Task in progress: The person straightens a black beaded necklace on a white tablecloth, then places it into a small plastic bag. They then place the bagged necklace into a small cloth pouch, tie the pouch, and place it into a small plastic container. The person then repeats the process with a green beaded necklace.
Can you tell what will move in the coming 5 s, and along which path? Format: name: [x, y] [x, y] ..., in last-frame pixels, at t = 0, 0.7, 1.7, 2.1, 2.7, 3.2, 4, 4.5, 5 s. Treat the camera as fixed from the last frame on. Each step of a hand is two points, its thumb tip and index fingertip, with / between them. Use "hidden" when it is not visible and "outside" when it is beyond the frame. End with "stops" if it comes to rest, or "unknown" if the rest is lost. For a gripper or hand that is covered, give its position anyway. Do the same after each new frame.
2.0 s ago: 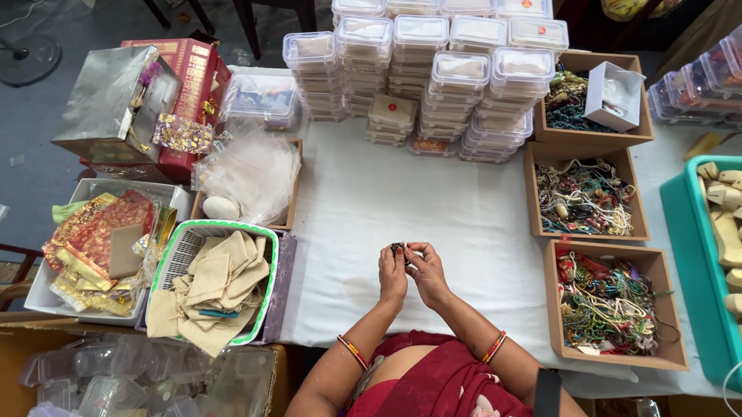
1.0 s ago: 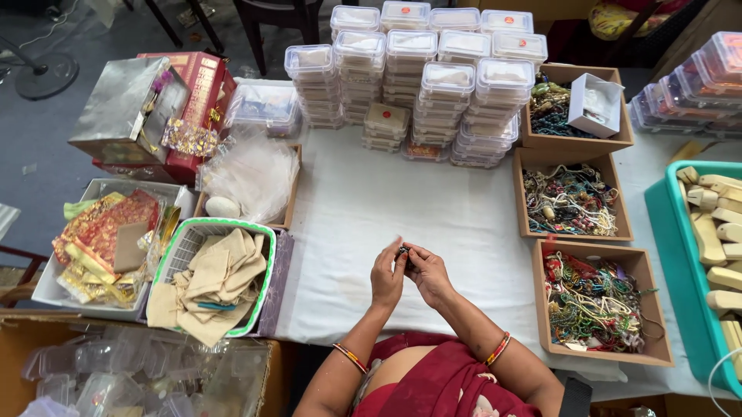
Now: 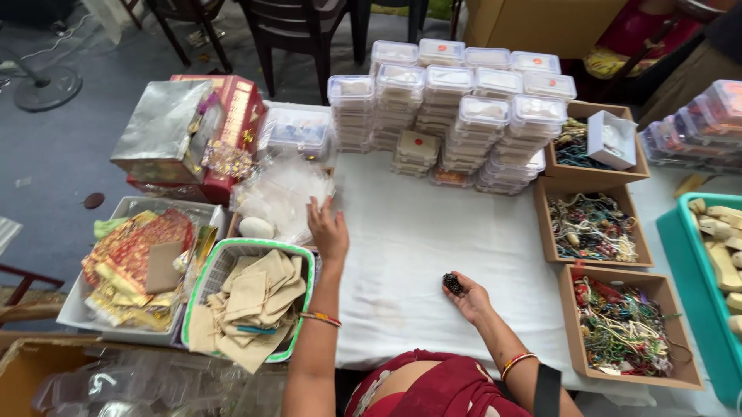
black beaded necklace: [453, 284] [449, 283] [435, 276] [441, 258] [435, 267] [436, 264] [437, 257] [437, 266] [427, 257]
small clear plastic bag: hidden [290, 177] [408, 237] [421, 232] [432, 256] [422, 248] [454, 250] [451, 235] [456, 253]
left hand: [340, 211]/[330, 198] [290, 181]/[291, 171] [424, 258]/[422, 255] [424, 266]/[434, 251] [434, 244]/[426, 229] [399, 261]/[403, 225] [424, 245]/[437, 237] [434, 256]/[440, 242] [413, 244]/[428, 237]
right hand: [462, 276]/[454, 272] [459, 276]/[447, 270] [443, 267]/[432, 264] [471, 245]/[441, 250] [442, 259]/[440, 246] [455, 251]/[454, 244] [482, 250]/[485, 247] [484, 238]/[486, 227] [490, 244]/[486, 237]

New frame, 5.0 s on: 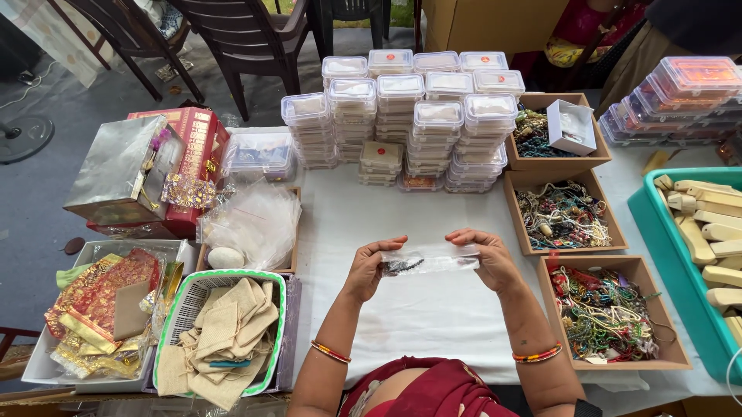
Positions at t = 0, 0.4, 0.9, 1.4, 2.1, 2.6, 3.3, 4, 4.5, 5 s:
black beaded necklace: [401, 266] [408, 245] [423, 254] [424, 264] [421, 275] [426, 253] [419, 274] [431, 285] [444, 287] [448, 287]
small clear plastic bag: [429, 259] [427, 245] [425, 242] [429, 239] [420, 266] [423, 247] [421, 268] [430, 284] [443, 286] [447, 286]
small beige cloth pouch: hidden hidden hidden hidden hidden hidden hidden hidden [242, 294] [315, 253]
left hand: [386, 254]/[400, 246] [397, 252]/[397, 247] [420, 261]/[413, 243] [415, 251]/[419, 255] [414, 257]/[413, 255] [404, 249]/[414, 241] [415, 266]/[415, 259] [246, 312]/[221, 311] [257, 298]/[230, 289] [292, 254]/[294, 254]
right hand: [461, 247]/[456, 240] [472, 236]/[470, 232] [437, 246]/[431, 242] [434, 244]/[431, 246] [429, 254]/[422, 251] [435, 252]/[428, 249] [427, 261]/[423, 251] [440, 277]/[439, 271] [453, 281]/[453, 274] [459, 281]/[457, 277]

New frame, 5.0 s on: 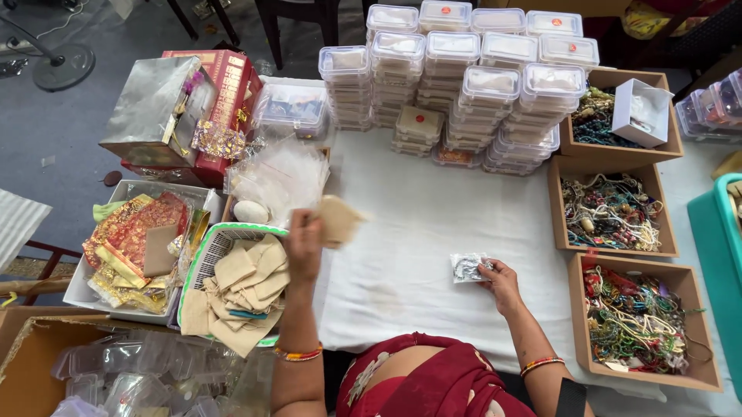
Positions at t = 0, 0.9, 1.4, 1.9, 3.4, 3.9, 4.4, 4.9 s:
black beaded necklace: [468, 269] [450, 261] [432, 265] [440, 259] [435, 261] [442, 259] [436, 248] [441, 253]
small clear plastic bag: [467, 268] [448, 259] [434, 265] [440, 260] [437, 265] [443, 263] [437, 251] [443, 254]
small beige cloth pouch: [337, 220] [408, 227] [416, 234] [418, 239] [427, 237] [433, 237] [430, 228] [429, 234]
left hand: [314, 219]/[316, 219] [414, 238]/[414, 236] [417, 253]/[427, 243] [423, 262]/[433, 247] [420, 257]/[416, 248] [428, 258]/[423, 255] [423, 251]/[416, 248] [423, 253]/[418, 252]
right hand: [480, 264]/[479, 260] [458, 262]/[463, 249] [445, 265]/[440, 261] [451, 262]/[451, 259] [444, 262]/[453, 266] stops

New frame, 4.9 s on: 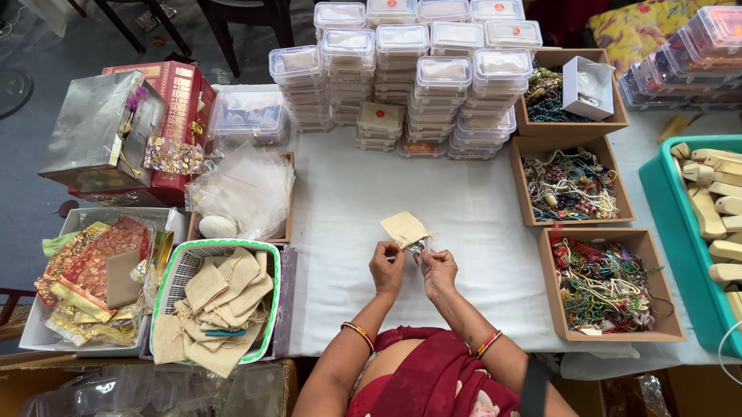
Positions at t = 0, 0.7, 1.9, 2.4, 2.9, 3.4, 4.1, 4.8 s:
small clear plastic bag: [421, 248] [407, 259] [422, 251] [404, 269] hidden hidden hidden hidden
small beige cloth pouch: [405, 229] [389, 232] [398, 224] [404, 245] [403, 248] stops
left hand: [401, 249]/[396, 249] [399, 232]/[395, 227] [395, 230]/[383, 220] [397, 248]/[403, 246] [405, 263]/[388, 234] [409, 265]/[409, 258] [418, 263]/[416, 259] [422, 262]/[421, 261]
right hand: [424, 251]/[433, 255] [411, 258]/[416, 252] [419, 247]/[429, 239] [416, 266]/[411, 263] [423, 276]/[413, 269] [418, 275]/[413, 272] [421, 286]/[421, 283] [424, 281]/[421, 277]

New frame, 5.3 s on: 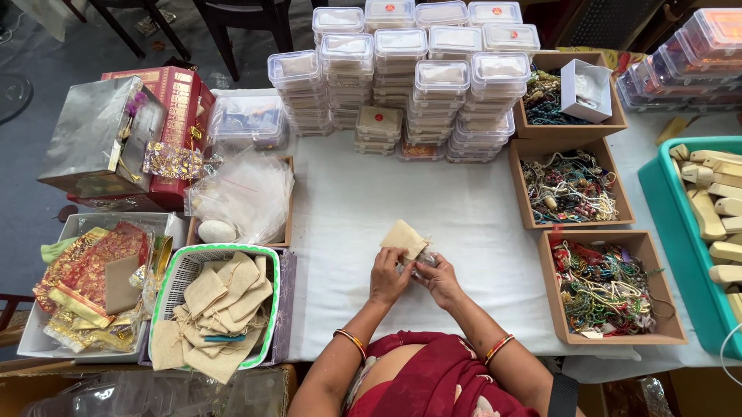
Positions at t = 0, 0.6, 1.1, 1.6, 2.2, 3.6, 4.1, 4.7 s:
small beige cloth pouch: [403, 241] [408, 240] [408, 241] [411, 241] [413, 248] [403, 250] [408, 263] [402, 266]
left hand: [411, 263]/[405, 251] [403, 261]/[401, 257] [398, 261]/[394, 253] [408, 267]/[405, 264] [404, 269]/[406, 271] [401, 258]/[400, 255] [403, 255]/[408, 251] [399, 250]/[406, 251]

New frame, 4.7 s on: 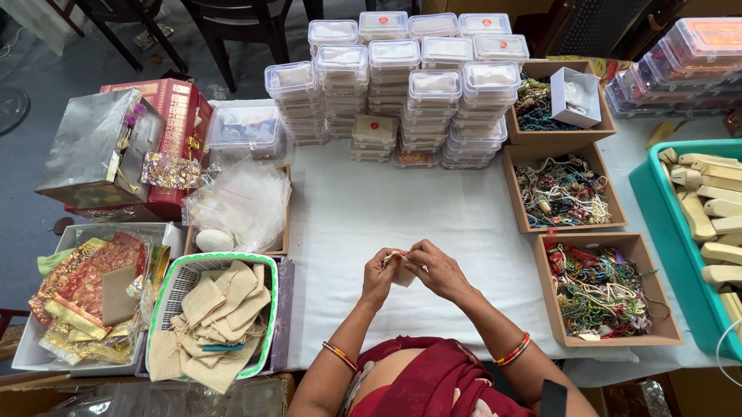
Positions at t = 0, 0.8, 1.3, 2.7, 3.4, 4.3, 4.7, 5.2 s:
small beige cloth pouch: [401, 270] [394, 245] [402, 260] [409, 270] [412, 253] stops
left hand: [398, 254]/[405, 255] [398, 266]/[397, 260] [397, 254]/[394, 241] [403, 271]/[402, 268] [409, 269]/[412, 264] [405, 266]/[401, 262] [406, 267]/[405, 264] [405, 272]/[404, 266]
right hand: [408, 266]/[408, 260] [407, 269]/[404, 245] [409, 253]/[413, 249] [409, 269]/[412, 269] [414, 265]/[419, 255] [417, 269]/[417, 261] [418, 269]/[418, 262] [424, 272]/[419, 259]

